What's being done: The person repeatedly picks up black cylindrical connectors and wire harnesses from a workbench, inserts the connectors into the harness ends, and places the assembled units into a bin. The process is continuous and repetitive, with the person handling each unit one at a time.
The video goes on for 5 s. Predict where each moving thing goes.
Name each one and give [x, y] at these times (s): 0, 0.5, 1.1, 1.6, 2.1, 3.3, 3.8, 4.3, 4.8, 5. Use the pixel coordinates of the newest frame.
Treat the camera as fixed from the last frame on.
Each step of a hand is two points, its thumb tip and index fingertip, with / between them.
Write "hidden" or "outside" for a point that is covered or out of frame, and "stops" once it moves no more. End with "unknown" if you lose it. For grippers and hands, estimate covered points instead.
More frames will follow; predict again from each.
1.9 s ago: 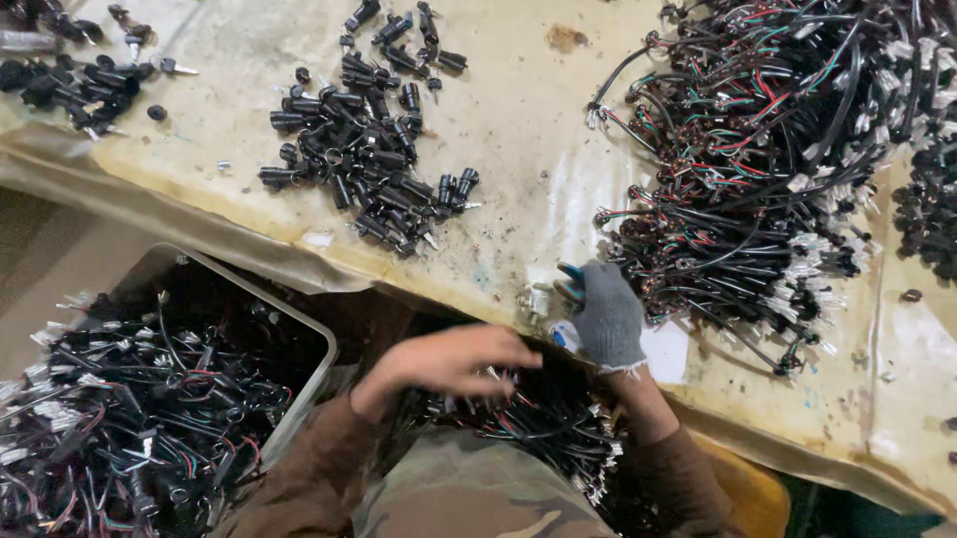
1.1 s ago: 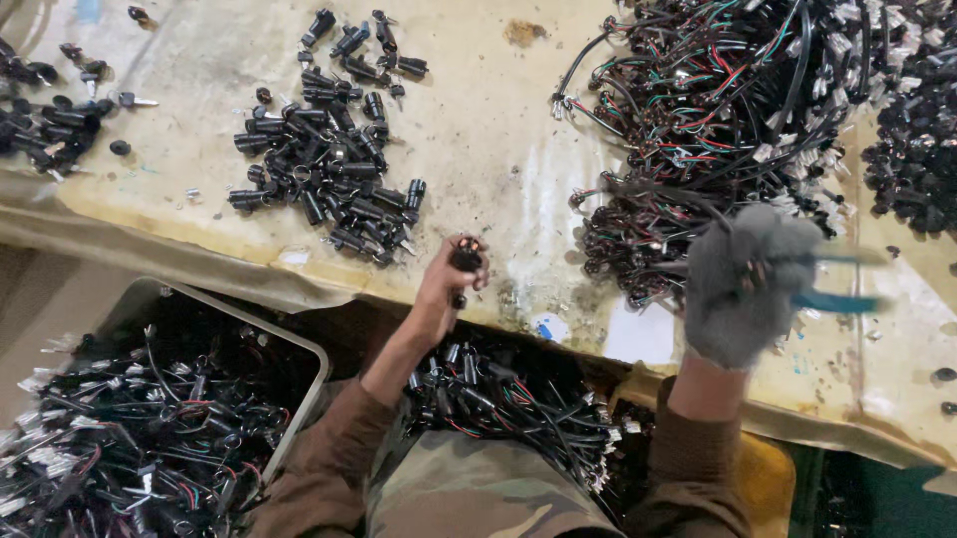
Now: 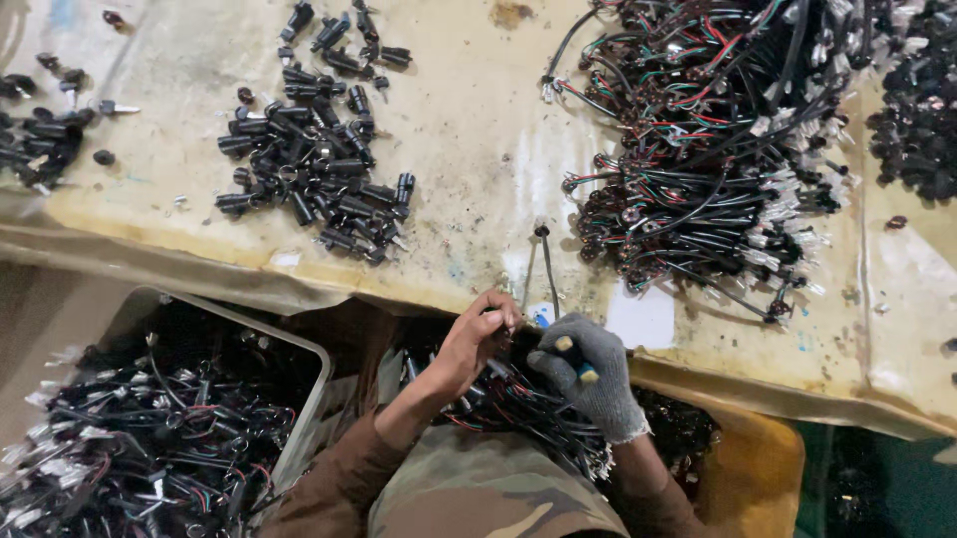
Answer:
blue-handled pliers: [577, 360] [551, 345] [532, 353] [517, 358] [543, 339] [558, 359] [659, 402] [642, 415] [554, 158] [520, 225]
black cylindrical connector: [502, 329] [502, 326] [492, 325] [499, 327] [487, 318] [504, 360] [535, 425] [532, 418] hidden hidden
black wire harness: [549, 272] [540, 270] [534, 268] [538, 270] [510, 263] [488, 288] [523, 324] [518, 318] [541, 399] hidden
left hand: [496, 316]/[507, 321] [490, 318]/[511, 323] [484, 313]/[498, 319] [493, 303]/[505, 313] [486, 302]/[495, 312] [522, 388]/[511, 361] [553, 451]/[563, 406] [554, 438]/[562, 405] [487, 421]/[507, 382] [442, 250]/[436, 227]
right hand: [534, 356]/[547, 344] [519, 346]/[528, 334] [503, 349]/[519, 328] [503, 348]/[514, 323] [509, 343]/[517, 335] [508, 354]/[517, 337] [675, 433]/[620, 417] [602, 419]/[588, 420] [547, 165]/[574, 154] [516, 230]/[532, 222]

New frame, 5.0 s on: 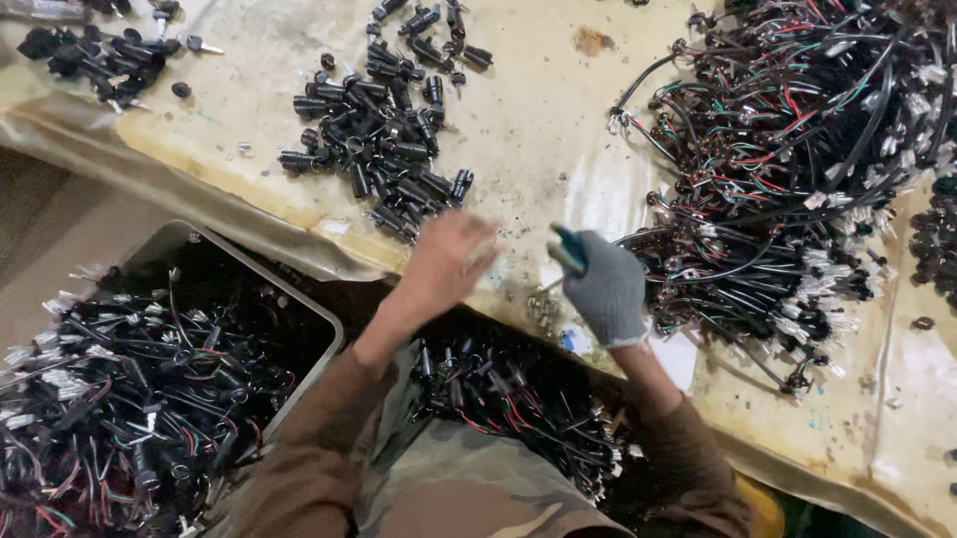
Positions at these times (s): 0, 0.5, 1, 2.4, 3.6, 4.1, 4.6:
blue-handled pliers: [568, 250] [580, 280] [762, 414] [601, 365] [822, 222] [573, 290] [572, 294]
black cylindrical connector: [462, 184] [520, 267] [554, 332] [552, 377] hidden hidden hidden
black cylindrical connector: hidden [431, 209] [431, 209] [431, 209] [431, 209] [437, 206] [521, 291]
black wire harness: [646, 233] [648, 244] [697, 270] [539, 297] [559, 412] hidden hidden
left hand: [493, 257]/[492, 234] [543, 282]/[526, 250] [553, 336]/[561, 335] [569, 397]/[560, 377] [462, 333]/[481, 300] [442, 217]/[445, 189] [498, 267]/[540, 282]
right hand: [565, 253]/[580, 249] [577, 292]/[588, 278] [649, 367]/[682, 353] [568, 363]/[587, 367] [765, 207]/[814, 202] [560, 294]/[576, 279] [569, 301]/[578, 288]

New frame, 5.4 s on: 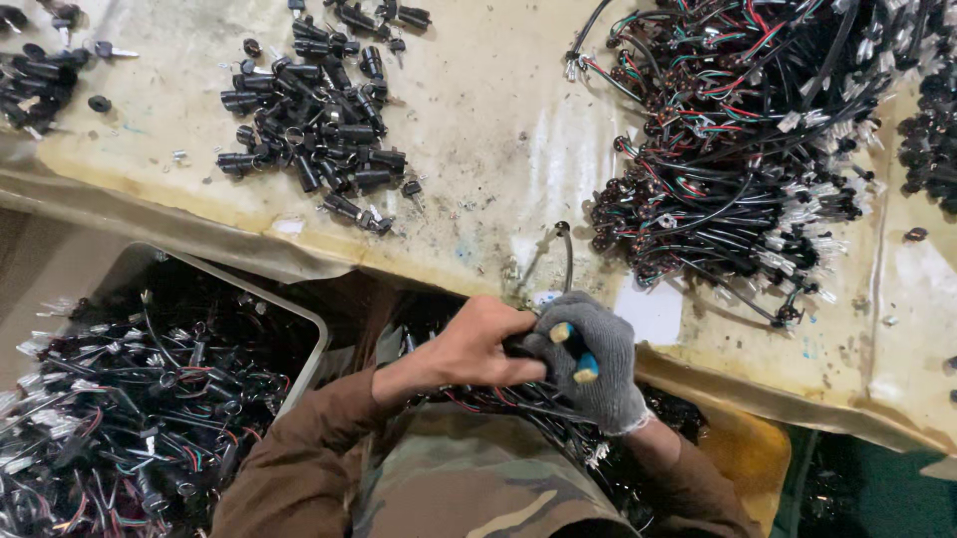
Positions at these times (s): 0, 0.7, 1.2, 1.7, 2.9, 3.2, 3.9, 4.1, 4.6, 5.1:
blue-handled pliers: [576, 351] [681, 368] [688, 329] [707, 132] [559, 256] [561, 257] [579, 332] [677, 365] [664, 296] [623, 123]
black cylindrical connector: [519, 345] [546, 406] [537, 391] hidden hidden hidden hidden hidden hidden hidden
black cylindrical connector: [372, 178] [372, 178] [372, 178] [372, 178] [497, 297] [508, 310] [522, 342] [546, 399] [523, 384] hidden
black wire harness: [570, 262] [583, 298] [593, 310] [559, 396] hidden hidden hidden hidden hidden hidden
black wire harness: hidden hidden hidden hidden [616, 187] [615, 191] [545, 251] [555, 297] [565, 305] [553, 359]
left hand: [540, 373]/[535, 348] [555, 419]/[555, 393] [537, 422]/[544, 397] [482, 374]/[508, 325] [485, 285]/[510, 301] [514, 307]/[527, 310] [540, 362]/[536, 338] [557, 413]/[557, 384] [528, 411]/[541, 389] [481, 330]/[504, 293]
right hand: [527, 342]/[542, 324] [669, 383]/[631, 375] [663, 331]/[638, 342] [676, 143]/[695, 144] [561, 271]/[568, 251] [556, 262]/[571, 246] [543, 334]/[566, 325] [688, 372]/[633, 381] [641, 306]/[617, 322] [608, 138]/[615, 133]

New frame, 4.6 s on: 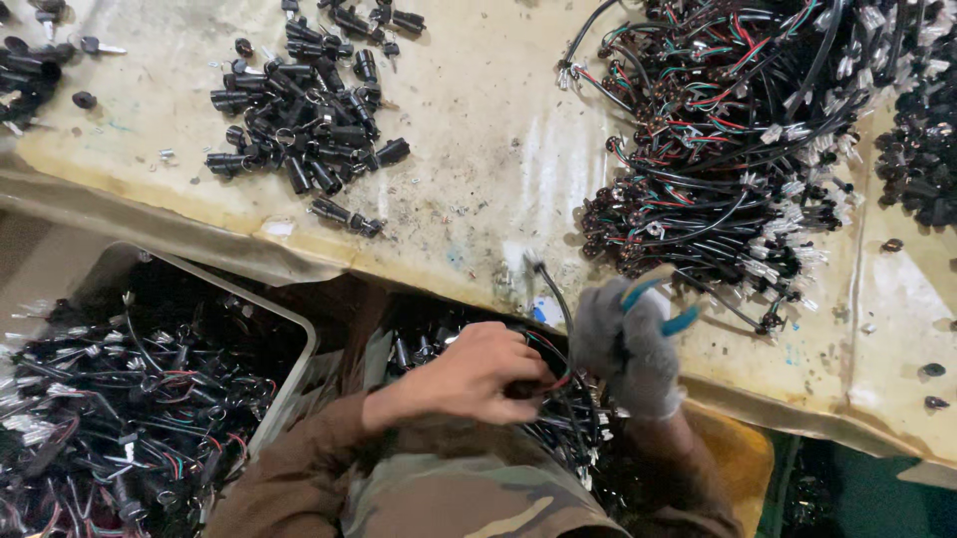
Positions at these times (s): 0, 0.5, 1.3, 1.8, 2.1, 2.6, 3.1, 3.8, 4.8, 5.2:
blue-handled pliers: [662, 300] [618, 132] [536, 249] [660, 300] [562, 343] [661, 347] [699, 269] [536, 244] [550, 254] [673, 318]
black cylindrical connector: [390, 154] [390, 154] [464, 245] [503, 295] [512, 353] [538, 400] [469, 402] hidden hidden hidden
black cylindrical connector: hidden hidden hidden hidden hidden hidden hidden hidden [423, 174] [516, 299]
black wire harness: [562, 309] [550, 363] hidden hidden hidden hidden hidden hidden hidden hidden
black wire harness: hidden hidden [578, 180] [596, 222] [511, 259] [535, 298] [556, 373] hidden hidden hidden
left hand: [526, 414]/[539, 393] [479, 334]/[502, 298] [450, 221]/[486, 225] [526, 314]/[535, 300] [525, 366]/[516, 347] [551, 417]/[550, 388] [497, 430]/[521, 414] [349, 158]/[336, 132] [432, 193]/[425, 165] [533, 328]/[541, 303]
right hand: [641, 311]/[615, 326] [604, 147]/[610, 142] [524, 265]/[537, 248] [566, 289]/[584, 278] [522, 346]/[525, 326] [682, 368]/[625, 380] [647, 252]/[649, 259] [538, 236]/[559, 229] [532, 263]/[549, 250] [571, 301]/[599, 288]

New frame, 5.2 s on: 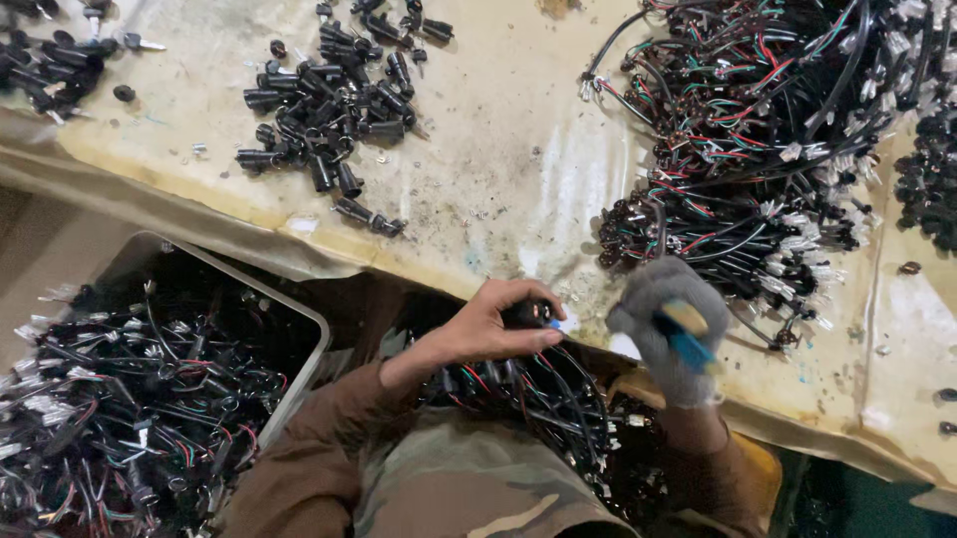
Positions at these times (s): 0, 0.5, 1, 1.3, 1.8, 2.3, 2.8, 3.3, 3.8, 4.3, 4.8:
blue-handled pliers: [686, 336] [585, 347] [690, 394] [745, 284] [651, 187] [860, 199] [554, 280] [601, 306] [581, 323] [661, 389] [656, 191]
black cylindrical connector: [529, 314] [523, 345] [546, 424] [491, 412] hidden hidden hidden hidden hidden hidden hidden
black cylindrical connector: [354, 211] [354, 211] [354, 211] [354, 211] [354, 211] [368, 225] [505, 295] [512, 321] [521, 332] [540, 393] hidden
black wire harness: [661, 232] [570, 262] [581, 319] [585, 398] [571, 382] hidden hidden hidden hidden hidden hidden
black wire harness: hidden hidden hidden hidden hidden [800, 124] [609, 202] [578, 239] [514, 265] [540, 303] [558, 384]
left hand: [546, 343]/[554, 318] [541, 370]/[531, 345] [568, 440]/[565, 408] [521, 441]/[537, 420] [398, 274]/[414, 238] [377, 240]/[371, 211] [497, 280]/[521, 291] [535, 342]/[538, 329] [535, 348]/[529, 328] [564, 413]/[562, 389] [491, 442]/[530, 413]
right hand: [585, 316]/[614, 304] [537, 340]/[561, 330] [676, 394]/[632, 411] [699, 259]/[684, 278] [650, 203]/[664, 188] [770, 175]/[769, 177] [561, 287]/[555, 260] [550, 306]/[563, 292] [537, 326]/[561, 313] [649, 392]/[608, 397] [635, 207]/[668, 194]

